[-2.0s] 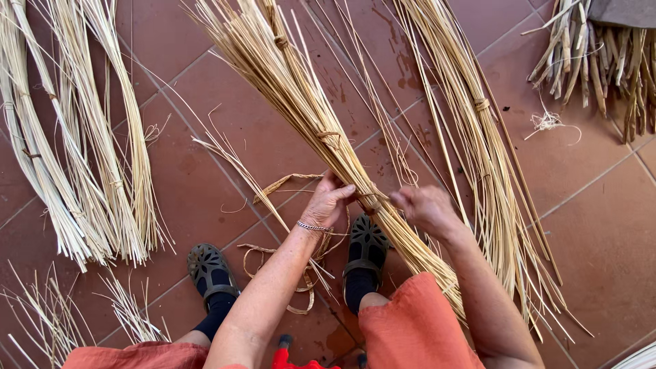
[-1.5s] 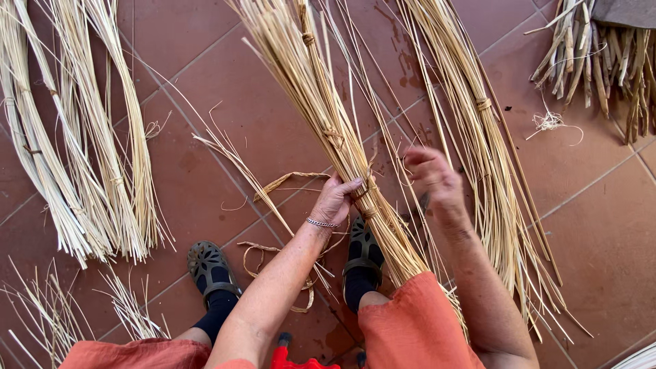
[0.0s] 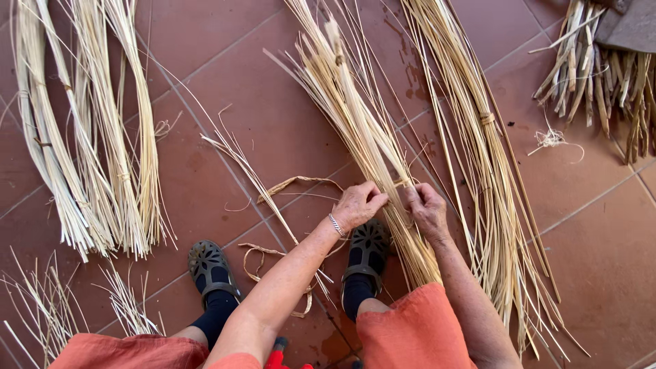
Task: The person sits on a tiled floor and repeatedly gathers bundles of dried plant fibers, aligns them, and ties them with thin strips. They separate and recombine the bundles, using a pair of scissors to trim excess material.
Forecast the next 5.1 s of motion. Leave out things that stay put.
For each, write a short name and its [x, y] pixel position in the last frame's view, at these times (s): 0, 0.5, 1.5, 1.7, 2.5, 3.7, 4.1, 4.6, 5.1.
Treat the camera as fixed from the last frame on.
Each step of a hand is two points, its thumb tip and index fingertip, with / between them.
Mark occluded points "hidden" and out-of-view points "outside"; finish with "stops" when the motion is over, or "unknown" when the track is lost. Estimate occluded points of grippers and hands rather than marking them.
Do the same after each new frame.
long pale fiber bundle: [354, 103] [379, 90] [300, 80] [290, 65] [422, 76] [101, 264] [89, 278] [189, 220] [139, 128]
thick tan tied fiber bundle: [381, 179] [378, 178] [367, 161] stops
thin short tied fiber bundle: [343, 123] [333, 141] stops
left hand: [384, 197]/[378, 199] [383, 177]/[383, 177] [339, 135]/[345, 140] [296, 81]/[314, 80] [364, 156]/[358, 178] outside outside outside [124, 332]/[140, 322]
right hand: [404, 186]/[404, 191] [418, 193]/[417, 190] [465, 212]/[463, 211] [476, 250]/[500, 234] [428, 161]/[416, 149] [310, 82]/[279, 99] [209, 54]/[201, 54] [278, 68]/[287, 58] outside

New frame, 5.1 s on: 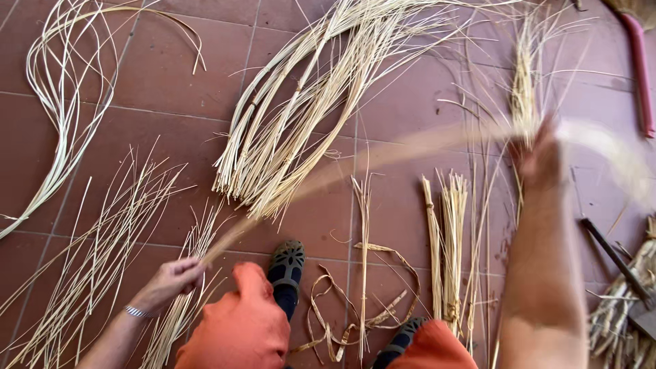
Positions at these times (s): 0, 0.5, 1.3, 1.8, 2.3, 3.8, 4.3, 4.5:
long pale fiber bundle: [374, 159] [327, 76] [289, 110] [299, 119] stops
slim long tied fiber bundle: hidden hidden hidden hidden hidden [497, 264] [478, 244] [462, 238]
left hand: [205, 265]/[213, 266] [287, 173]/[289, 180] [242, 181]/[242, 170] [239, 203]/[242, 188] [238, 197]/[232, 180] [465, 296]/[451, 294] [438, 235]/[436, 238] [431, 233]/[429, 236]
right hand: [545, 126]/[539, 127] [385, 202]/[385, 191] [396, 311]/[397, 301] [397, 320]/[397, 308] [438, 336]/[443, 336] [435, 351]/[448, 348] outside outside

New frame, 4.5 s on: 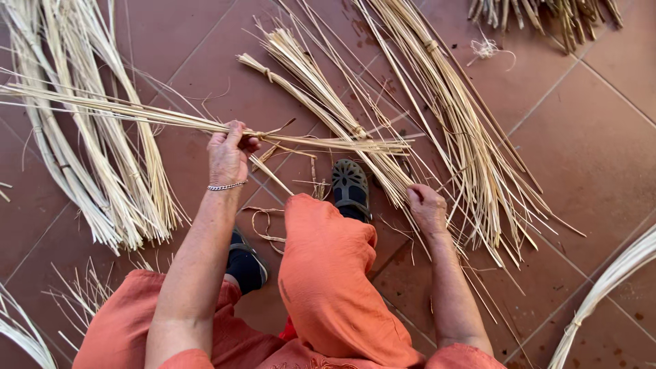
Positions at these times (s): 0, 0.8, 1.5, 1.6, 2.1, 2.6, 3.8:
slim long tied fiber bundle: [164, 117] [276, 116] [645, 282] [638, 289] [614, 288] [617, 282] [596, 287]
left hand: [234, 112]/[240, 114] [297, 129]/[303, 124] [302, 157]/[307, 150] [293, 152]/[297, 147] [277, 132]/[278, 131] [262, 139]/[264, 138] [267, 179]/[270, 177]
right hand: [408, 182]/[407, 180] [385, 194]/[392, 178] [570, 345]/[575, 343] [563, 343]/[568, 342] [563, 326]/[559, 324] [548, 323]/[556, 321] [408, 176]/[409, 173]

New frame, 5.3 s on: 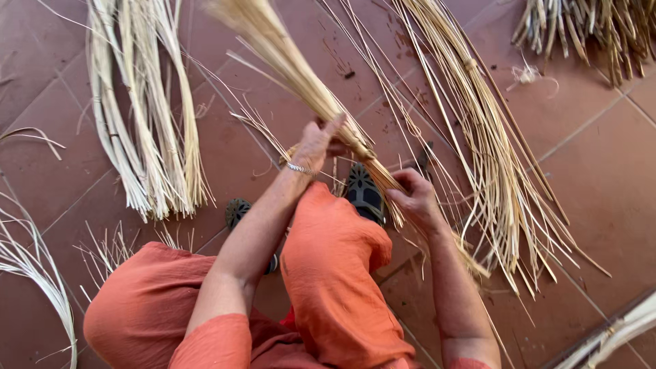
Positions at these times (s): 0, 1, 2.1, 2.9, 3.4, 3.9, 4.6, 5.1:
thick tan tied fiber bundle: [343, 128] [271, 133] [392, 154] [267, 86] [270, 85] [319, 91] [333, 89] [293, 87]
thin short tied fiber bundle: [349, 118] [349, 118] [349, 118] [336, 106] [335, 93] [363, 147] [412, 70] [337, 70]
left hand: [343, 113]/[340, 114] [220, 105]/[222, 109] [333, 164]/[331, 164] [271, 124]/[260, 117] [276, 122]/[273, 122] [296, 135]/[292, 119] [330, 147]/[335, 141] [305, 129]/[311, 103]
right hand: [386, 189]/[389, 177] [479, 200]/[460, 200] [429, 149]/[408, 150] [364, 161]/[376, 154] [387, 145]/[385, 141] [401, 156]/[400, 146] [375, 109]/[380, 91] [323, 44]/[324, 39]

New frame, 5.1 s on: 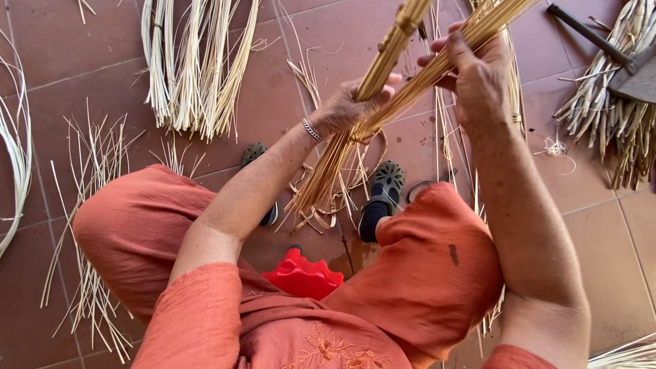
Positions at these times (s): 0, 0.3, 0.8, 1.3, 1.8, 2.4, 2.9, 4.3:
thick tan tied fiber bundle: [384, 62] [372, 49] [354, 71] [318, 84] [283, 87] [237, 27] [286, 8] outside
thin short tied fiber bundle: [441, 64] [413, 48] [377, 60] [336, 58] [322, 66] outside outside outside
left hand: [390, 102]/[402, 82] [385, 104]/[392, 76] [362, 115]/[350, 74] [332, 117]/[320, 87] [317, 119]/[301, 78] [274, 16]/[277, 10] outside [398, 115]/[402, 114]
right hand: [459, 33]/[457, 29] [442, 4]/[433, 1] [340, 79]/[364, 50] [332, 78]/[335, 77] [320, 84]/[318, 83] [327, 134]/[363, 40] [430, 105]/[438, 95] outside

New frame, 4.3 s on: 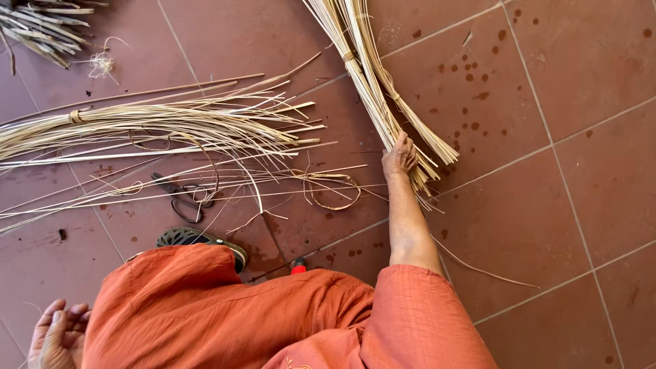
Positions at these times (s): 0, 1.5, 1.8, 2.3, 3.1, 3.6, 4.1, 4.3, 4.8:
thick tan tied fiber bundle: [359, 77] [386, 77] [376, 62] stops
thin short tied fiber bundle: [374, 97] [404, 103] hidden hidden hidden hidden hidden hidden hidden
few loose long fiber strands: [133, 191] [133, 191] [133, 191] [133, 191] [128, 191] [109, 205] [106, 239] [116, 252] [119, 268]
left hand: [60, 307]/[60, 301] [64, 346]/[65, 340] [56, 367]/[55, 357] outside outside [118, 299]/[124, 290] [120, 235]/[129, 228] [91, 250]/[99, 247] [29, 300]/[37, 298]
right hand: [381, 147]/[401, 125] [408, 147]/[415, 130] [396, 142]/[398, 135] [229, 176]/[224, 171] [199, 182]/[201, 179] [183, 205]/[187, 206] [186, 230]/[189, 226] [220, 226]/[215, 214] [272, 164]/[272, 153]

